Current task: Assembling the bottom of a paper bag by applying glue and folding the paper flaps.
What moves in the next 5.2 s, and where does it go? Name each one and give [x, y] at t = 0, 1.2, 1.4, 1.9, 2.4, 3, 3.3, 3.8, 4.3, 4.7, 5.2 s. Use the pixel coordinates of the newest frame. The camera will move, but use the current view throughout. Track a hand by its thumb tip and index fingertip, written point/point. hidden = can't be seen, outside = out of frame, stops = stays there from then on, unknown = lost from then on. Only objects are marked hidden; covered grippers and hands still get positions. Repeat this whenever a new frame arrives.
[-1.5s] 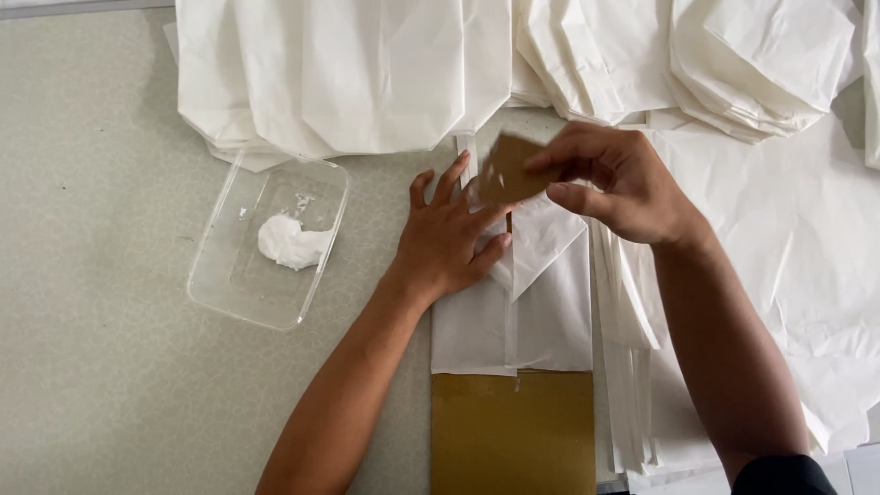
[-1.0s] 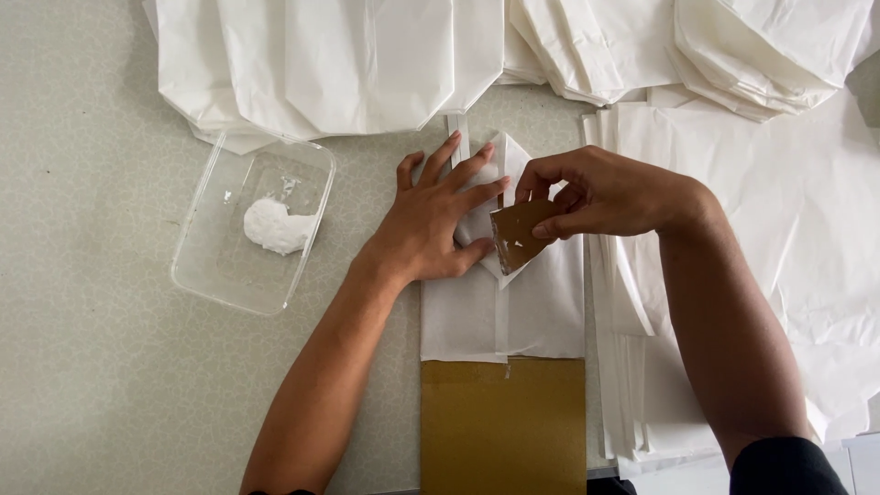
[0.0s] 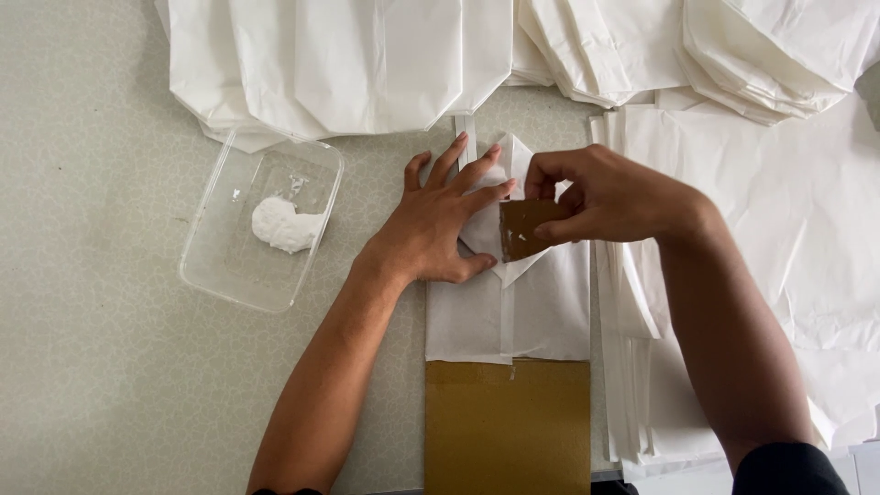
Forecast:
small brown cardboard glue spreader: [527, 228] [519, 229] [520, 246] [519, 250] [522, 226] [528, 216] [537, 191] [332, 180] [313, 170] stops
left hand: [487, 265]/[510, 192] [487, 265]/[508, 193] [487, 265]/[509, 191] [484, 265]/[510, 192] [485, 266]/[508, 194] [487, 266]/[505, 160] [487, 268]/[501, 157] [488, 252]/[475, 213] [491, 261]/[470, 222] [479, 211]/[494, 151] [490, 245]/[495, 165]
right hand: [538, 237]/[537, 211] [529, 235]/[523, 209] [534, 251]/[523, 230] [530, 253]/[516, 235] [537, 234]/[526, 210] [538, 227]/[535, 194] [541, 196]/[546, 163] [364, 167]/[353, 190] [357, 151]/[340, 161] [560, 153]/[551, 114] [536, 227]/[540, 171]

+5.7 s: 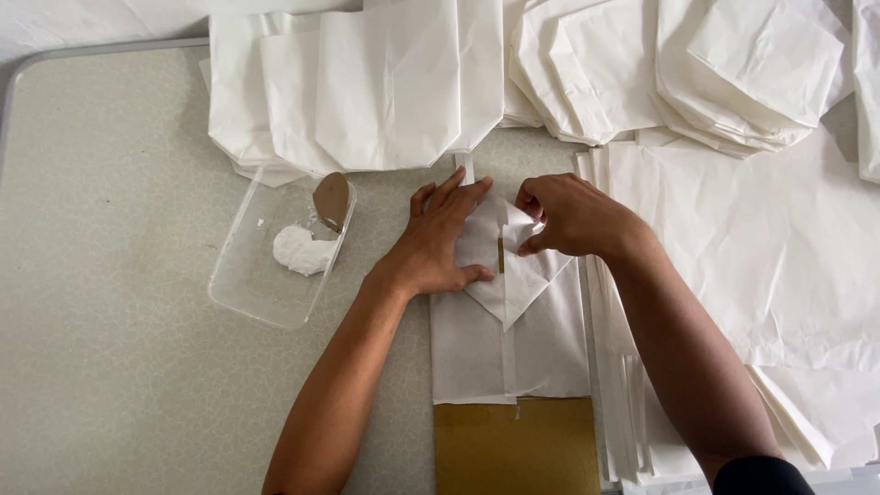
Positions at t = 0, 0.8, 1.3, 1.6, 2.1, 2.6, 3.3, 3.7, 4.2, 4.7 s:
white paper bag: [507, 308] [503, 299] [501, 296] [498, 292] [498, 295] [497, 298] [503, 288] [498, 266] [499, 268] [501, 274]
large golden-brown cardboard template: [514, 450] [510, 446] [512, 444] [510, 441] [508, 443] [506, 446] [512, 441] [511, 427] [508, 428] [502, 431]
left hand: [492, 280]/[488, 184] [482, 222]/[480, 184] [469, 220]/[477, 218] [466, 221]/[480, 214] [468, 223]/[472, 232] [479, 234]/[476, 239] [482, 241]/[485, 234] [474, 219]/[483, 205] [473, 223]/[483, 219] [469, 228]/[487, 226]
right hand: [523, 257]/[527, 219] [520, 218]/[521, 194] [517, 221]/[518, 213] [518, 226]/[516, 215] [514, 232]/[510, 226] [519, 240]/[513, 233] [516, 228]/[509, 222] [511, 202]/[505, 194] [520, 224]/[506, 219] [519, 282]/[502, 220]

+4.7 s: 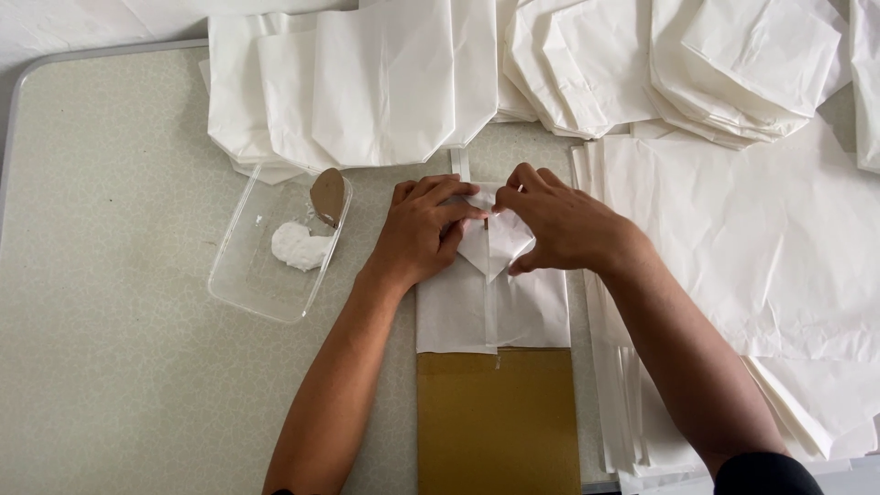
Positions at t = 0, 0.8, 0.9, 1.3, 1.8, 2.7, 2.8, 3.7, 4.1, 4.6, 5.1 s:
left hand: [464, 222]/[482, 220] [467, 223]/[473, 217] [465, 222]/[473, 217] [470, 239]/[474, 223] [466, 250]/[471, 241] [486, 260]/[470, 239] [488, 262]/[470, 241] [481, 271]/[469, 242] [483, 255]/[468, 240] [486, 264]/[470, 241] [488, 251]/[470, 235]
right hand: [515, 275]/[497, 214] [519, 253]/[502, 237] [525, 262]/[503, 227] [527, 266]/[508, 247] [514, 259]/[508, 249] [511, 274]/[511, 241] [511, 256]/[509, 236] [502, 240]/[499, 239] [503, 257]/[500, 227] [516, 239]/[508, 240] [509, 225]/[508, 225]

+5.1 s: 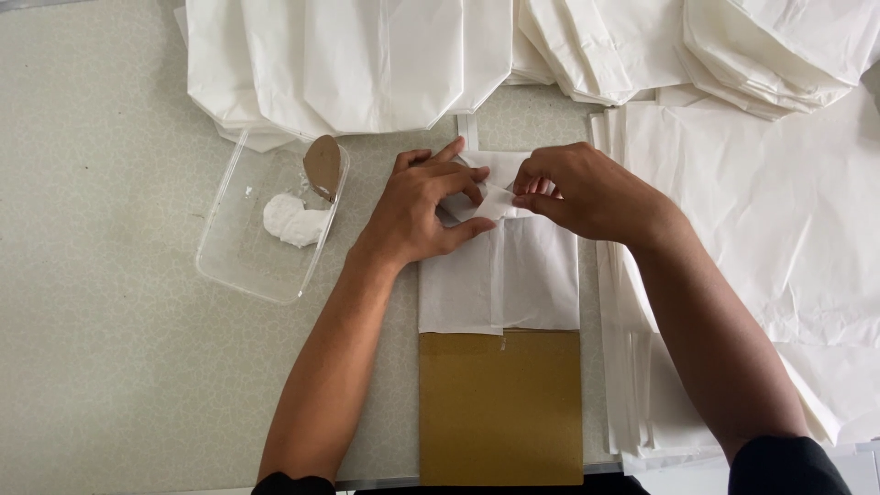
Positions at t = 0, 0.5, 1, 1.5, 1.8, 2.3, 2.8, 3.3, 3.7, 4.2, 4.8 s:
left hand: [495, 228]/[477, 209] [485, 208]/[476, 207] [487, 218]/[480, 212] [491, 203]/[481, 205] [487, 197]/[484, 186] [475, 206]/[488, 191] [469, 205]/[493, 193] [458, 214]/[493, 193] [458, 215]/[489, 183] [463, 214]/[497, 182] [455, 206]/[478, 137]
right hand: [519, 200]/[518, 199] [513, 207]/[523, 189] [500, 190]/[504, 185] [501, 185]/[503, 181] [498, 181]/[495, 176] [504, 187]/[509, 169] [508, 187]/[508, 167] [501, 182]/[505, 162] [507, 185]/[506, 163] [507, 203]/[504, 161] [498, 198]/[499, 183]

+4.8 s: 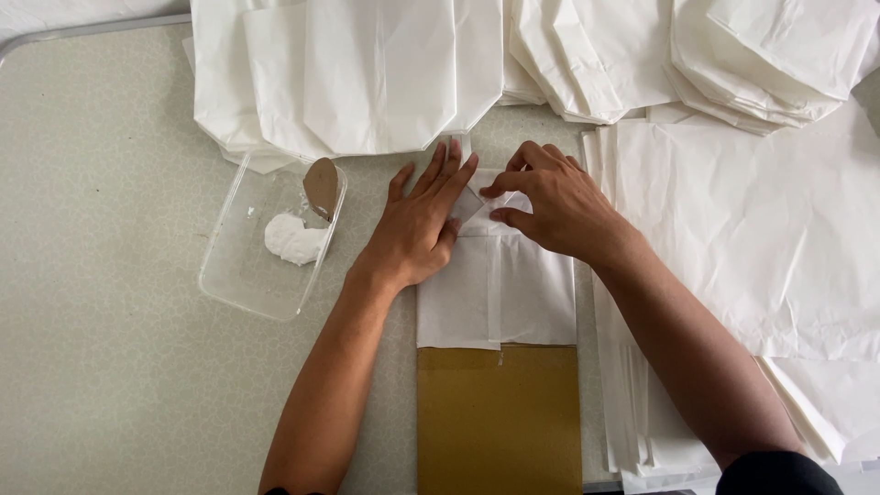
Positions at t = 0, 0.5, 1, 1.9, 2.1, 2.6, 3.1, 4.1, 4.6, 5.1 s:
white paper bag: [495, 257] [495, 257] [491, 257] [491, 256] [491, 256] [491, 257] [489, 257] [494, 260] [494, 262] [483, 282]
large golden-brown cardboard template: [498, 419] [498, 419] [498, 419] [498, 419] [498, 419] [498, 419] [498, 419] [498, 420] [495, 422] [472, 435]
left hand: [452, 223]/[473, 157] [444, 221]/[477, 169] [436, 220]/[483, 173] [464, 224]/[486, 182] [463, 225]/[476, 169] [462, 225]/[473, 169] [476, 249]/[473, 177] [451, 192]/[469, 175] [466, 209]/[467, 179] [474, 188]/[463, 191]
right hand: [493, 215]/[495, 201] [494, 215]/[495, 199] [493, 212]/[494, 196] [498, 207]/[500, 180] [494, 202]/[492, 167] [494, 194]/[494, 151] [492, 248]/[489, 171] [509, 182]/[509, 170] [500, 191]/[499, 161] [493, 213]/[498, 179]

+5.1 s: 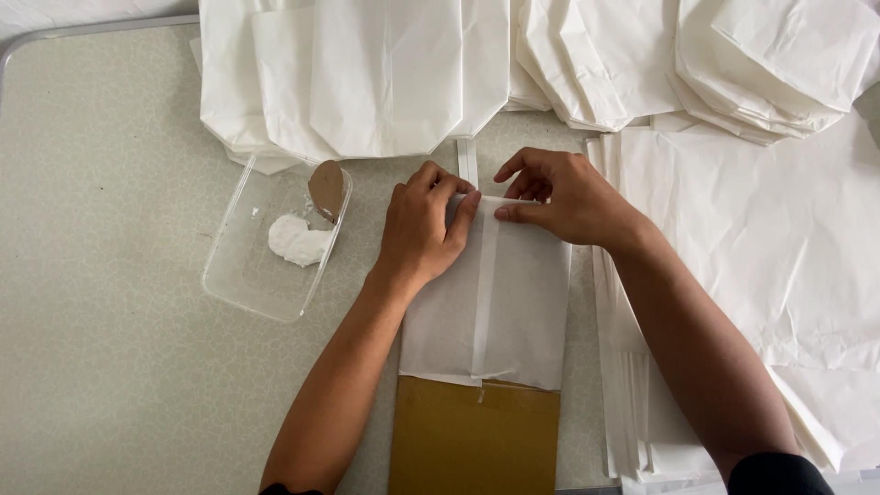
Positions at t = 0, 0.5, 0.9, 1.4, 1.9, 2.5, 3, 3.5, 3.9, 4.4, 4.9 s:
white paper bag: [485, 286] [494, 286] [497, 278] [504, 287] [504, 296] [507, 297] [505, 280] [490, 243] [414, 130] [442, 138] [515, 196]
large golden-brown cardboard template: [476, 440] [501, 439] [510, 433] [523, 442] [518, 448] [513, 448] [518, 441] [529, 407] [595, 203] [656, 77] [611, 38]
left hand: [478, 192]/[467, 195] [465, 190]/[465, 203] [469, 191]/[465, 190] [464, 189]/[467, 205] [477, 203]/[475, 213] [458, 203]/[463, 230] [457, 203]/[460, 214] [425, 165]/[427, 169] [295, 128]/[288, 117] [357, 200]/[370, 123] [427, 220]/[443, 190]
right hand: [497, 217]/[502, 184] [507, 182]/[530, 216] [507, 168]/[529, 207] [509, 180]/[529, 216] [502, 191]/[511, 219] [509, 158]/[509, 201] [550, 175]/[560, 211] [546, 166]/[537, 188] [611, 135]/[641, 131] [719, 68]/[736, 11] [726, 39]/[701, 63]

